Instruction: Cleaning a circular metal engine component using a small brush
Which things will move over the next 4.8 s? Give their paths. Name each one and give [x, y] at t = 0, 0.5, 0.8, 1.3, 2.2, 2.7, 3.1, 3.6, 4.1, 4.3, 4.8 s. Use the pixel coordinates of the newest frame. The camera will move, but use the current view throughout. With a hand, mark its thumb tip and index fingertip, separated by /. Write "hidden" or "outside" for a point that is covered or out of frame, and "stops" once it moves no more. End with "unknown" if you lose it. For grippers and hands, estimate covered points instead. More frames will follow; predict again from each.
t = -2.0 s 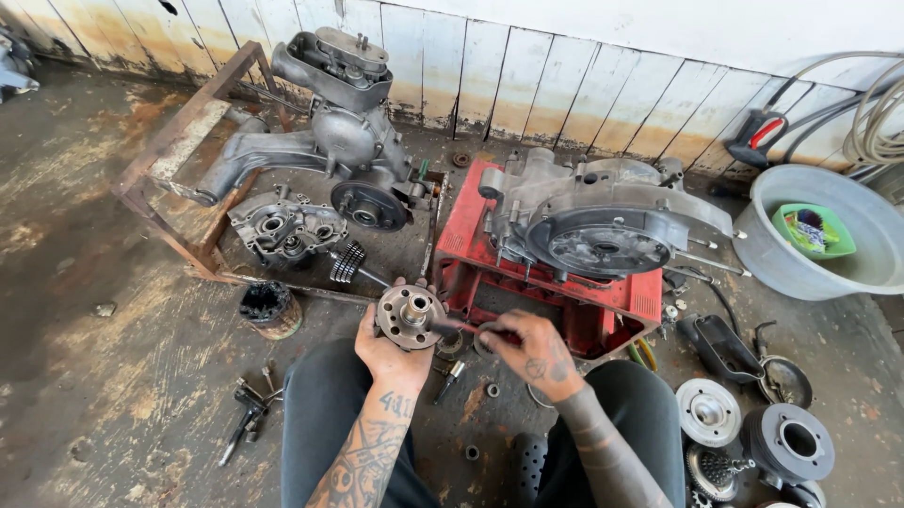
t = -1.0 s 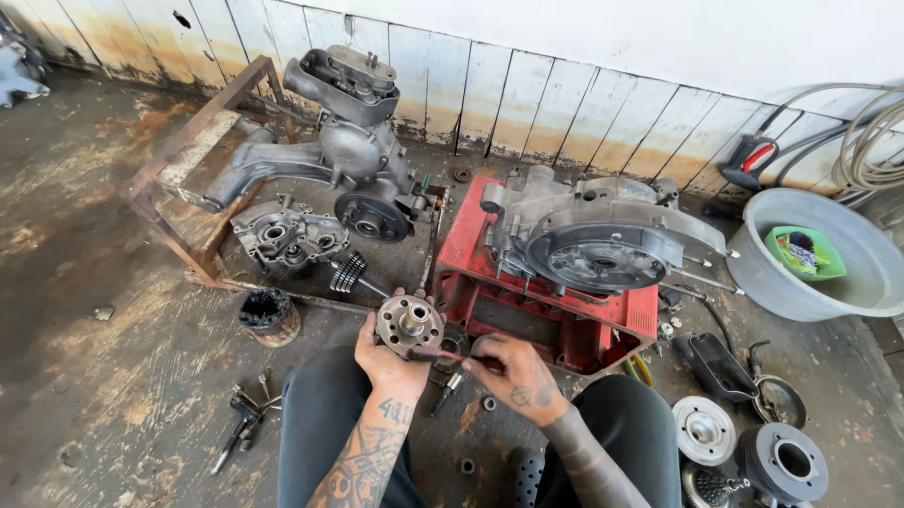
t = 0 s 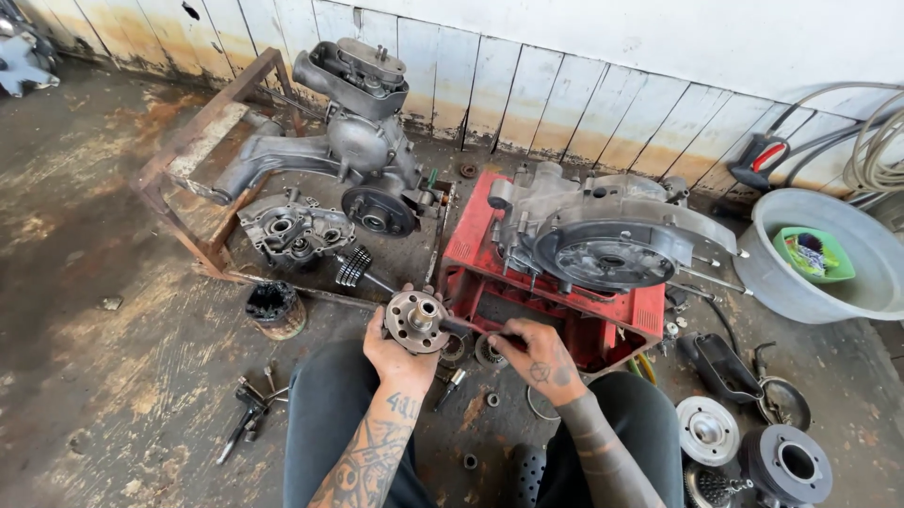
small red-handled brush: [477, 330] [468, 338] [475, 331] [468, 343] [458, 351] [459, 354] [458, 355] [474, 339] [485, 330] [459, 353] [472, 344]
right hand: [491, 348]/[498, 342] [480, 353]/[492, 349] [486, 347]/[496, 343] [481, 353]/[490, 350] [476, 360]/[485, 359] [475, 360]/[485, 359] [476, 361]/[485, 356] [488, 352]/[498, 352] [495, 344]/[505, 340] [478, 359]/[488, 359] [483, 354]/[495, 353]

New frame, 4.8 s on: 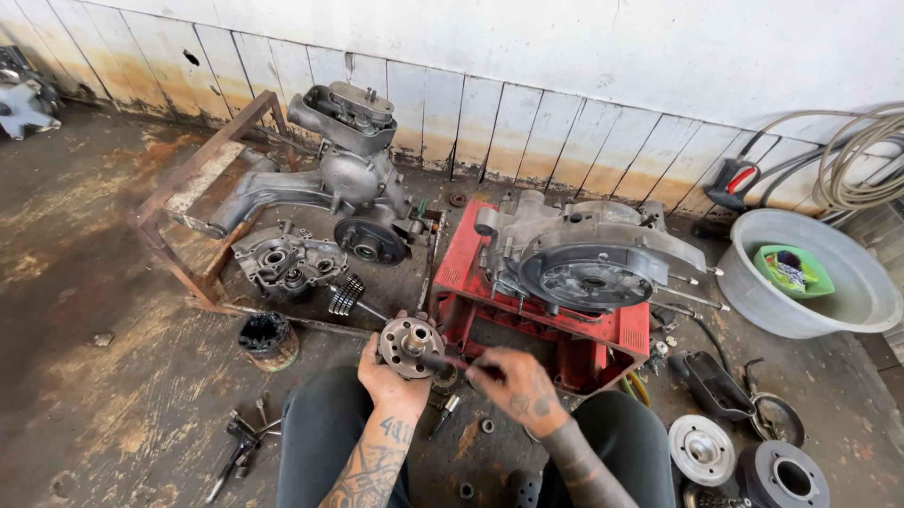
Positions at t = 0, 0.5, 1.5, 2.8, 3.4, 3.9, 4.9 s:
round metal clutch hub with holes: [411, 347] [409, 347] [411, 347] [453, 362] [458, 369] [414, 341] [457, 362]
small red-handled brush: [460, 365] [474, 348] [453, 370] [469, 347] [476, 346] [467, 357] [490, 335]
left hand: [373, 336]/[401, 313] [374, 335]/[400, 313] [376, 336]/[402, 313] [425, 327]/[450, 320] [436, 337]/[465, 334] [381, 323]/[409, 302] [412, 325]/[467, 323]
right hand: [471, 375]/[483, 373] [483, 362]/[497, 361] [470, 378]/[478, 376] [481, 358]/[489, 357] [489, 359]/[494, 354] [480, 364]/[487, 358] [503, 348]/[509, 338]

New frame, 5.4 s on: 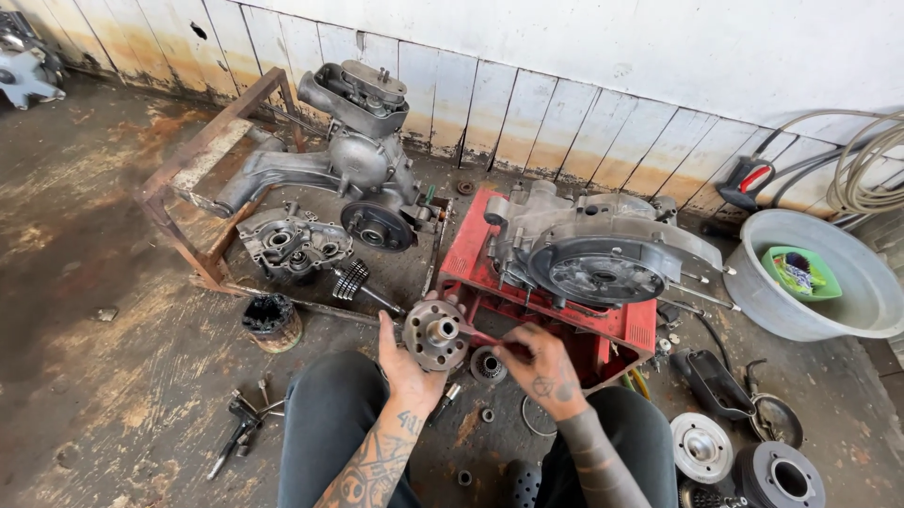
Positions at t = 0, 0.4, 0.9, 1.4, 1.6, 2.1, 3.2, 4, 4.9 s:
round metal clutch hub with holes: [435, 334] [423, 333] [441, 336] [465, 354] [472, 359] [469, 356] [453, 345] [422, 326] [441, 334]
small red-handled brush: [487, 340] [463, 353] [486, 327] [487, 335] [494, 329] [494, 334] [486, 336] [459, 351] [484, 339]
left hand: [379, 309]/[433, 294] [364, 314]/[415, 294] [380, 312]/[432, 296] [420, 311]/[471, 310] [425, 315]/[480, 323] [420, 312]/[483, 318] [393, 309]/[451, 302] [357, 311]/[414, 286] [381, 307]/[443, 289]
right hand: [495, 349]/[503, 342] [474, 361]/[482, 356] [497, 340]/[507, 338] [504, 345]/[510, 336] [506, 343]/[511, 335] [509, 344]/[513, 335] [496, 347]/[502, 343] [472, 362]/[477, 356] [496, 352]/[505, 342]

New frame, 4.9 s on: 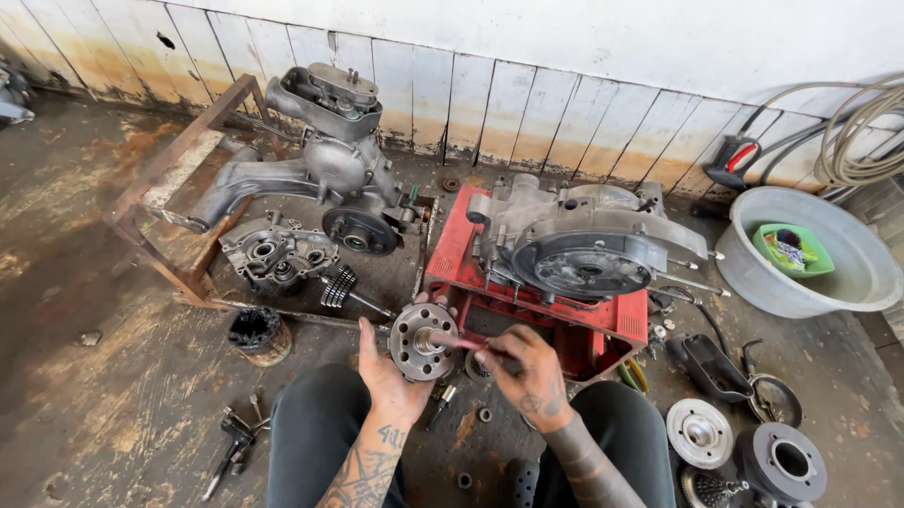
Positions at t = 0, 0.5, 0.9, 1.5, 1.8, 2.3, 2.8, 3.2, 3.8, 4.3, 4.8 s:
round metal clutch hub with holes: [424, 341] [422, 341] [418, 339] [417, 337] [416, 343] [422, 351] [440, 375] [428, 427] [434, 398] [435, 324] [424, 277]
small red-handled brush: [468, 344] [472, 338] [472, 341] [464, 361] [460, 367] [464, 376] [495, 414] [498, 481] [502, 443] [503, 342] [517, 259]
left hand: [360, 319]/[423, 295] [352, 320]/[417, 293] [364, 314]/[421, 293] [424, 330]/[428, 306] [424, 333]/[429, 312] [433, 337]/[438, 316] [447, 382]/[463, 346] [434, 450]/[455, 392] [445, 417]/[447, 350] [444, 331]/[465, 279] [405, 281]/[416, 239]
right hand: [480, 356]/[489, 346] [481, 354]/[490, 344] [489, 356]/[497, 345] [489, 374]/[500, 372] [475, 379]/[486, 378] [478, 385]/[483, 378] [514, 428]/[521, 425] [526, 498]/[522, 486] [527, 470]/[521, 445] [535, 371]/[527, 348] [551, 279]/[549, 270]

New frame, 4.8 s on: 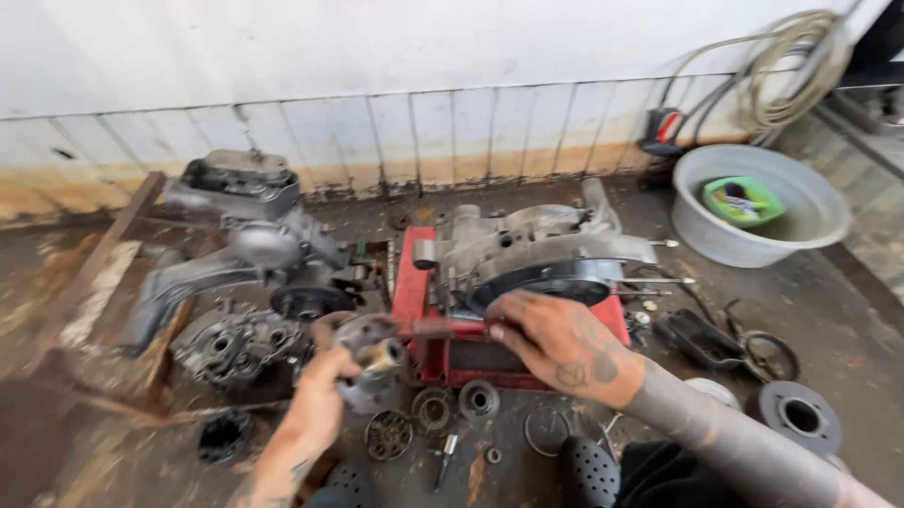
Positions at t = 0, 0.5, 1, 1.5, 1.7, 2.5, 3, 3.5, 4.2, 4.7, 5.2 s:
round metal clutch hub with holes: [371, 361] [443, 341] [413, 314] [405, 316] [406, 326] [453, 368] [454, 374] [465, 332] [436, 323] [412, 317] [416, 320]
small red-handled brush: [459, 327] [469, 315] [484, 299] [462, 333] [462, 334] [460, 325] [461, 329] [486, 304] [460, 344] [466, 325] [475, 329]
left hand: [350, 376]/[356, 320] [426, 337]/[438, 297] [392, 313]/[395, 274] [377, 321]/[383, 272] [380, 325]/[392, 276] [427, 346]/[437, 335] [427, 357]/[446, 333] [442, 348]/[456, 341] [431, 343]/[445, 323] [392, 334]/[414, 312] [399, 345]/[410, 315]
right hand: [501, 340]/[497, 329] [501, 316]/[490, 298] [510, 305]/[497, 298] [493, 328]/[487, 324] [492, 328]/[485, 320] [460, 371]/[472, 315] [462, 388]/[480, 336] [474, 360]/[502, 313] [466, 375]/[473, 313] [487, 338]/[483, 340] [490, 338]/[481, 333]

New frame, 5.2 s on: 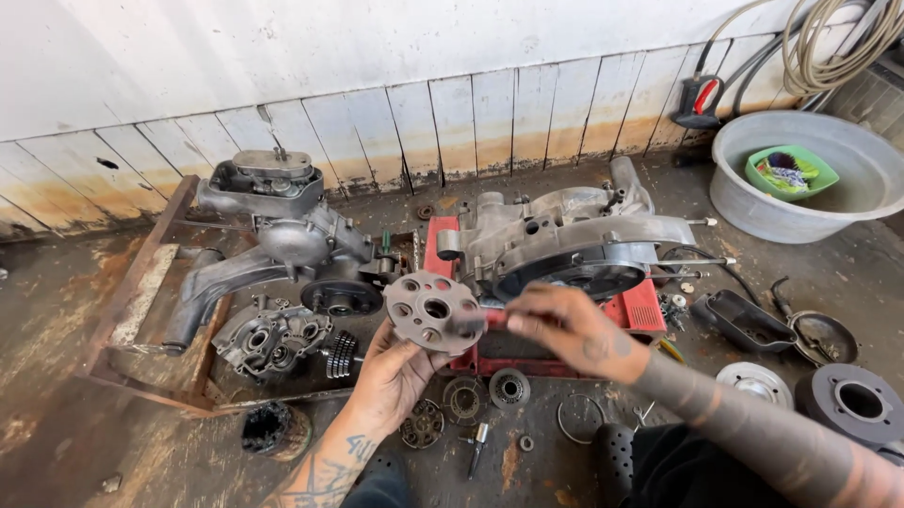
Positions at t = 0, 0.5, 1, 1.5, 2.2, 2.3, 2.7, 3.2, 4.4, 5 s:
round metal clutch hub with holes: [434, 312] [439, 314] [433, 325] [432, 343] [443, 361] [444, 355] [466, 369] [470, 372] [429, 344] [427, 345]
small red-handled brush: [494, 319] [501, 335] [498, 303] [486, 364] [483, 345] [502, 302] [490, 336] [494, 317] [488, 340] [486, 363]
left hand: [418, 339]/[427, 307] [422, 344]/[425, 310] [404, 337]/[434, 312] [404, 339]/[451, 307] [415, 336]/[467, 314] [420, 341]/[466, 326] [442, 342]/[487, 336] [460, 348]/[496, 336] [417, 326]/[439, 329] [415, 325]/[440, 324]
right hand: [510, 328]/[501, 322] [520, 333]/[512, 328] [518, 322]/[512, 315] [505, 353]/[496, 339] [508, 342]/[500, 325] [517, 324]/[510, 305] [507, 334]/[517, 315] [503, 339]/[510, 321] [507, 342]/[506, 330] [511, 356]/[511, 342]

